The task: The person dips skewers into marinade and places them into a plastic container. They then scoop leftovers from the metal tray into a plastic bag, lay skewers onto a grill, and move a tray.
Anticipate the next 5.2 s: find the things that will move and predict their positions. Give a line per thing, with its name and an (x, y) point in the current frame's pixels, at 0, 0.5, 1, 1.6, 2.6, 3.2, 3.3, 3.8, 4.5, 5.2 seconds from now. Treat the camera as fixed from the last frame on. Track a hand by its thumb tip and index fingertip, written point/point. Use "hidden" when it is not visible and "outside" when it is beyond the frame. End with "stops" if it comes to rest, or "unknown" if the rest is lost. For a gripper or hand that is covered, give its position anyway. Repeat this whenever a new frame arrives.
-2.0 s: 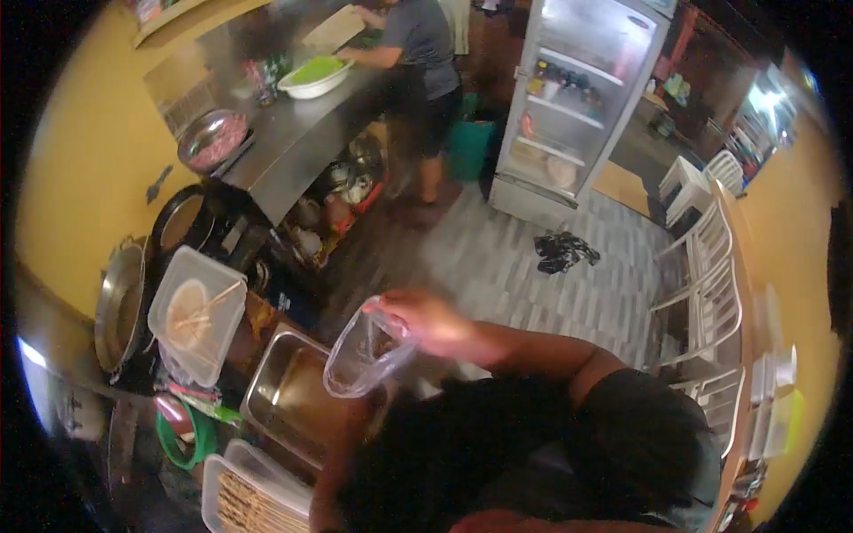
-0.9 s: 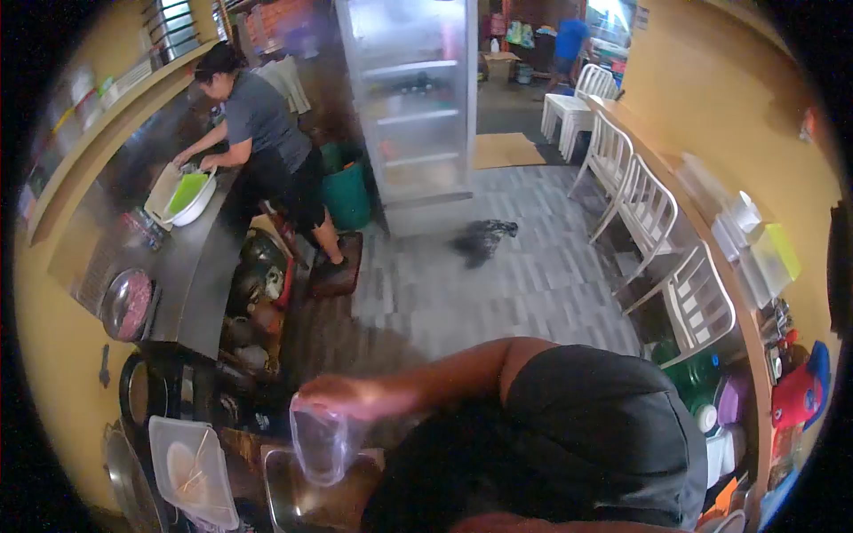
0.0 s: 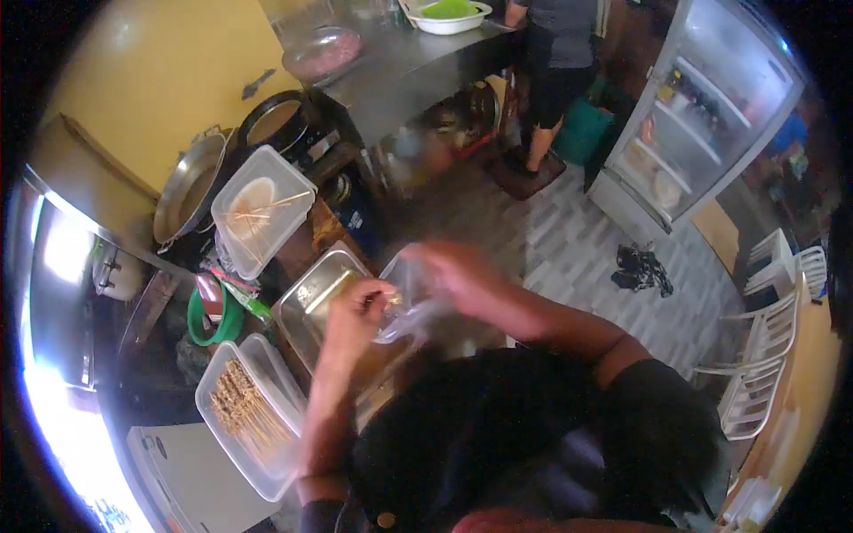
clear plastic bag: (411, 298) (430, 300) (439, 290) (459, 262) (524, 69) outside outside (361, 24) (365, 17) (365, 17)
bunch of bare bamboo skewers: (260, 213) (260, 213) (260, 213) (260, 213) (260, 213) (260, 213) (260, 213) (260, 213) (260, 213) (240, 217)
left hand: (380, 302)/(383, 295) (413, 304)/(417, 299) (357, 337)/(344, 319) (372, 327)/(359, 306) (336, 146)/(340, 141) (313, 78)/(318, 74) (315, 83)/(319, 79) (345, 88)/(326, 97) (486, 229)/(462, 228) (592, 406)/(577, 409)
right hand: (429, 280)/(410, 258) (440, 262)/(425, 259) (466, 241)/(469, 259) (500, 209)/(486, 205) (538, 35)/(536, 38) outside outside (371, 3)/(369, 6) (337, 100)/(328, 105) (242, 238)/(228, 211)

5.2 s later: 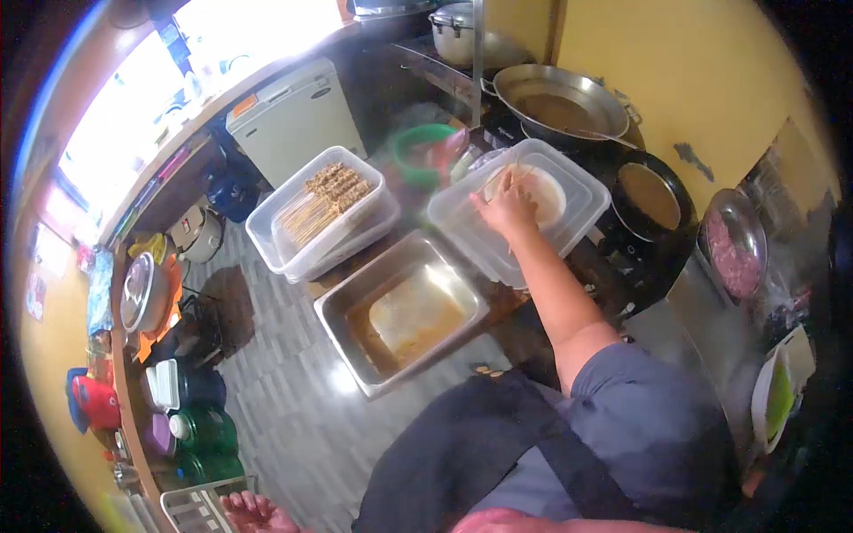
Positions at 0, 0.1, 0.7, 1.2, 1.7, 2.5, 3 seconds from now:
bunch of bare bamboo skewers: (510, 187) (507, 185) (513, 194) (500, 183) (355, 232) (225, 182) (272, 113)
left hand: (230, 509)/(228, 500) (219, 498)/(218, 494) (147, 402)/(150, 401) (142, 350)/(146, 340) (132, 310)/(135, 298) (138, 218)/(143, 214) (173, 141)/(175, 138)
right hand: (472, 199)/(510, 172) (463, 196)/(504, 171) (506, 200)/(511, 201) (468, 176)/(468, 197) (314, 236)/(309, 252) (209, 187)/(207, 200) (247, 124)/(245, 134)

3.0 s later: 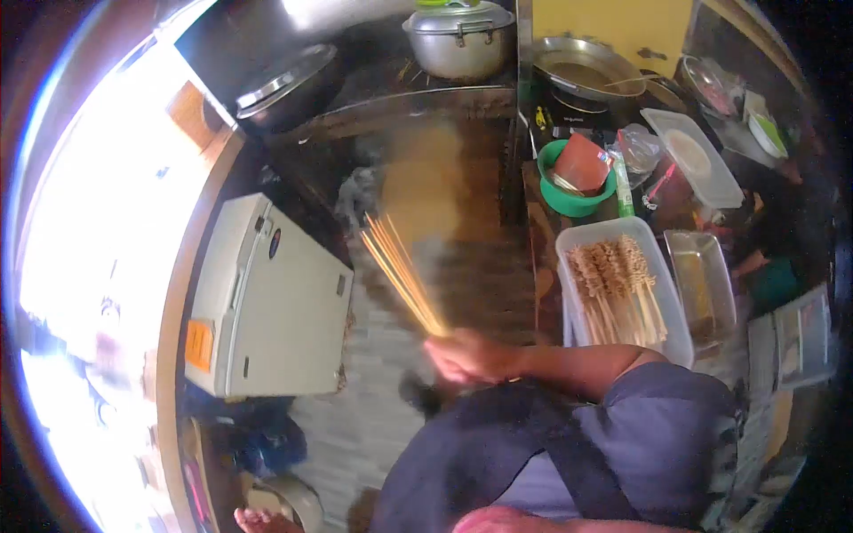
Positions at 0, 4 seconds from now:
bunch of bare bamboo skewers: (411, 286) (359, 58)
left hand: (252, 526)/(240, 514) (310, 64)/(323, 61)
right hand: (429, 343)/(448, 360) (432, 327)/(441, 327)

